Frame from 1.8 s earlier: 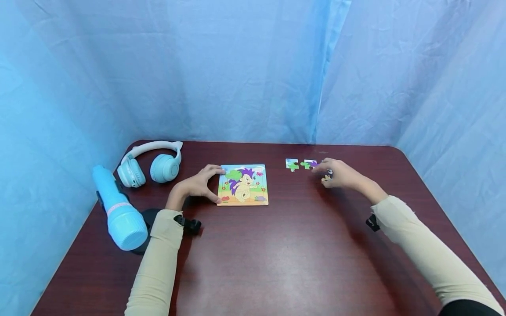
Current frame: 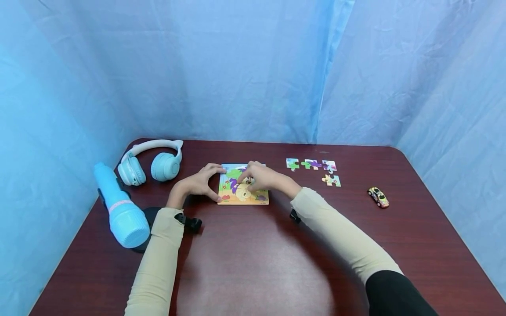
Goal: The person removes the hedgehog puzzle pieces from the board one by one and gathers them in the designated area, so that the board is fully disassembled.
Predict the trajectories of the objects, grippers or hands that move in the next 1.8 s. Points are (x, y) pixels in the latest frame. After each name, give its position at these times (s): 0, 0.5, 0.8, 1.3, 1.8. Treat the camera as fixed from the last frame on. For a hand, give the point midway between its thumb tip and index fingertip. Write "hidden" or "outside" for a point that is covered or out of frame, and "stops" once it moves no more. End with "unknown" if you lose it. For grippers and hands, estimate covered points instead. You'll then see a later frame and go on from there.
right hand: (246, 186) (247, 185) (247, 185) (248, 185) (257, 183)

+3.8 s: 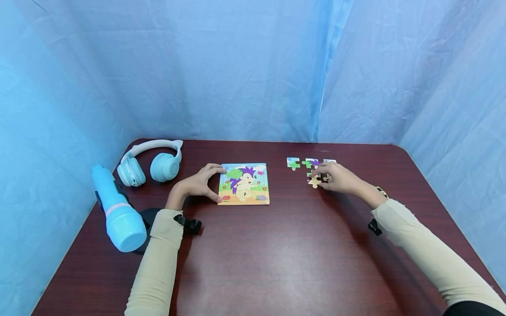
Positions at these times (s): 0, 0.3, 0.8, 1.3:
right hand: (318, 180) (319, 180) (318, 180) (283, 183)

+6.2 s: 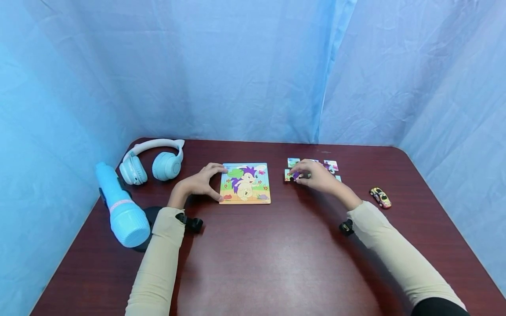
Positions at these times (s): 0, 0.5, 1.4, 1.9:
right hand: (296, 177) (299, 178) (300, 178) (281, 184)

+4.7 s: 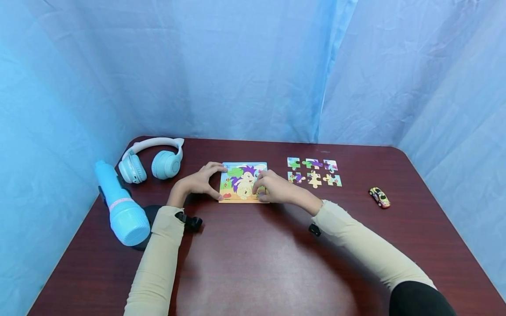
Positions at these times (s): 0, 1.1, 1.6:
green and orange corner puzzle piece: (261, 192) (260, 191) (282, 188)
right hand: (260, 196) (260, 194) (284, 190)

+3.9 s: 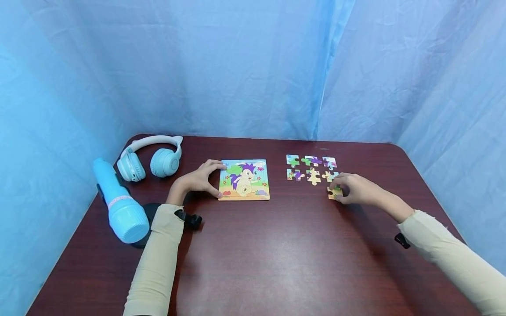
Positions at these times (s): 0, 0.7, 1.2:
right hand: (336, 193) (309, 189) (267, 189)

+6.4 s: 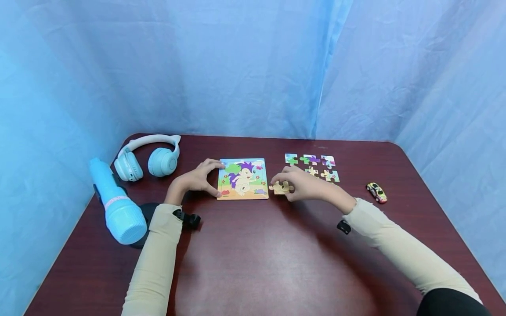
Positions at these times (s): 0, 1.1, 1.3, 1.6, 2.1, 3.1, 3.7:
cream and orange hedgehog-feet puzzle piece: (280, 188) (310, 189) (312, 190) (313, 191) (313, 192) (313, 192) hidden
right hand: (284, 189) (313, 189) (314, 190) (315, 191) (315, 192) (307, 190) (263, 185)

